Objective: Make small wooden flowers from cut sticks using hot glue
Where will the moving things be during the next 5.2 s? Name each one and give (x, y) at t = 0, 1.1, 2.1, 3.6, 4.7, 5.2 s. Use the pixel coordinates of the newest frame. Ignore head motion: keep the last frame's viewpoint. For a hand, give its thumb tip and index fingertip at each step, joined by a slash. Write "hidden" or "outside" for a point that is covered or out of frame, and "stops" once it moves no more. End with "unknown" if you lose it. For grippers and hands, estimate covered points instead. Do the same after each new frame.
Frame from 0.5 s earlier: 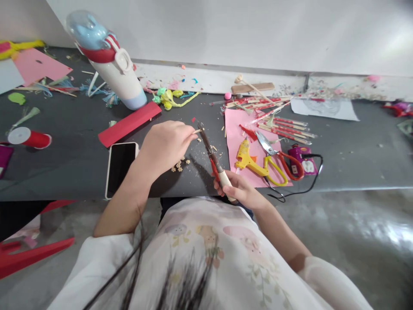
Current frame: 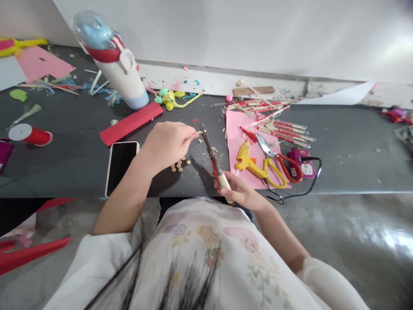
left hand: (195, 136)/(188, 145) (197, 134)/(189, 147) (197, 135)/(188, 150) (201, 134)/(198, 147) (198, 137)/(192, 148) (194, 139)/(191, 144)
right hand: (219, 190)/(214, 178) (218, 189)/(218, 171) (219, 190)/(219, 174) (224, 189)/(214, 181) (225, 188)/(216, 182) (222, 187)/(213, 181)

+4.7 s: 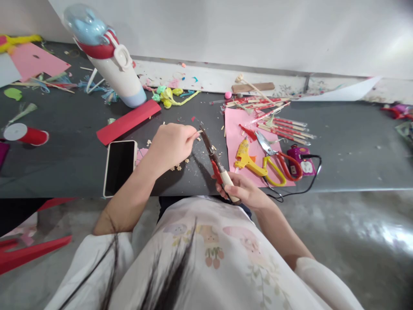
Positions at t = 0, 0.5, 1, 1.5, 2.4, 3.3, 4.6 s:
pruning shears with red and white handles: (215, 160) (212, 162) (210, 163) (209, 165) (207, 172) (215, 154) (212, 164)
short thin wooden stick: (199, 132) (198, 132) (197, 134) (196, 136) (194, 142) (192, 135) (195, 138)
left hand: (196, 135)/(190, 147) (191, 138)/(189, 142) (186, 142)/(186, 147) (183, 145)/(185, 148) (184, 148)/(185, 151) (189, 139)/(192, 141) (194, 140)/(183, 157)
right hand: (223, 187)/(215, 181) (220, 187)/(211, 179) (221, 190)/(209, 183) (216, 190)/(208, 187) (211, 194)/(205, 187) (215, 180)/(220, 169) (220, 190)/(212, 183)

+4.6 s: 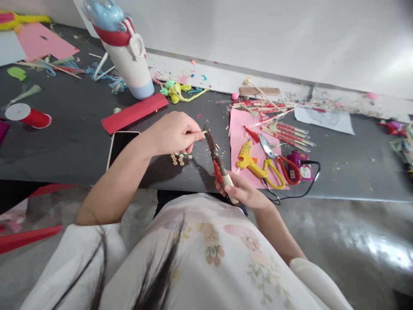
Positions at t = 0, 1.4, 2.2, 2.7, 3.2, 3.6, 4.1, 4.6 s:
pruning shears with red and white handles: (217, 160) (217, 160) (216, 160) (229, 153) (235, 148) (238, 145) (237, 145) (231, 145)
short thin wooden stick: (204, 133) (205, 131) (204, 132) (206, 129) (206, 122) (205, 125) (212, 145) (230, 164)
left hand: (203, 135)/(190, 151) (205, 132)/(199, 147) (206, 133)/(203, 143) (208, 131)/(206, 138) (209, 122)/(206, 129) (206, 125)/(205, 132) (216, 146)/(216, 151) (233, 166)/(232, 173)
right hand: (224, 186)/(215, 179) (223, 182)/(215, 180) (227, 180)/(214, 180) (238, 171)/(226, 172) (233, 173)/(238, 163) (240, 169)/(253, 154) (235, 168)/(250, 154) (237, 162)/(238, 157)

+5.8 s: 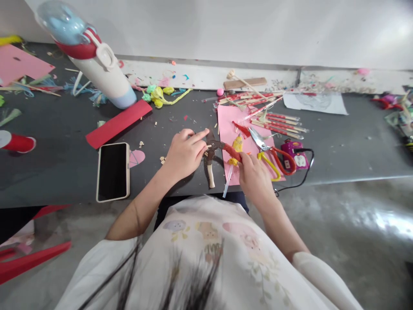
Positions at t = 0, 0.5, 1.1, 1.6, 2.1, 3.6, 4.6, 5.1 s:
pruning shears with red and white handles: (216, 149) (215, 149) (214, 145) (215, 146) (213, 147) (215, 156) stops
short thin wooden stick: (208, 146) (201, 148) (213, 158) (212, 159) (214, 163) (189, 135) stops
left hand: (205, 148)/(205, 150) (202, 152)/(202, 155) (214, 160)/(214, 165) (213, 161)/(213, 164) (214, 165)/(215, 170) (193, 138)/(192, 139) (190, 139)/(192, 140) (189, 140)/(192, 141)
right hand: (242, 164)/(236, 156) (241, 162)/(235, 155) (226, 158)/(224, 155) (212, 171)/(221, 156) (212, 172)/(222, 158) (221, 184)/(220, 179) stops

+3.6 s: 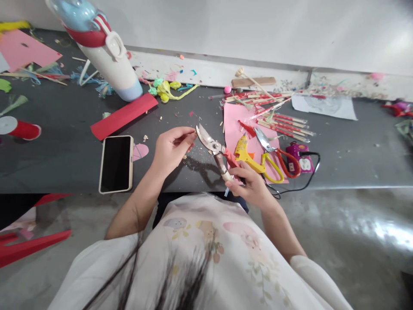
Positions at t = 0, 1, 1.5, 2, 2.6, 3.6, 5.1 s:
pruning shears with red and white handles: (219, 154) (217, 154) (217, 155) (215, 158) (216, 156) (214, 161) (214, 160)
left hand: (199, 134)/(198, 135) (197, 134)/(198, 136) (195, 136)/(198, 137) (196, 134)/(196, 140) (204, 127)/(199, 134) (198, 130)/(195, 140) (197, 130)/(192, 144)
right hand: (225, 182)/(223, 178) (222, 182)/(221, 178) (223, 180)/(223, 179) (217, 191)/(223, 166) (217, 183)/(212, 173) (213, 190)/(209, 172) (217, 185)/(212, 176)

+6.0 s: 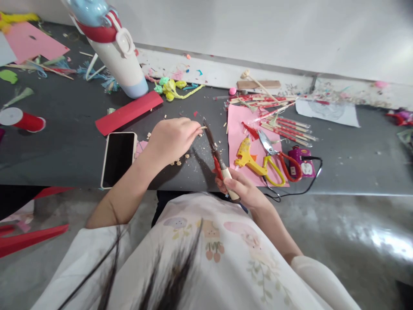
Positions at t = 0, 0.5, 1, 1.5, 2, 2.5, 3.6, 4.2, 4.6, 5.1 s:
left hand: (202, 131)/(197, 132) (201, 132)/(196, 138) (201, 133)/(196, 138) (200, 131)/(196, 139) (201, 130)/(195, 142) (201, 131)/(197, 141) (202, 131)/(193, 142) stops

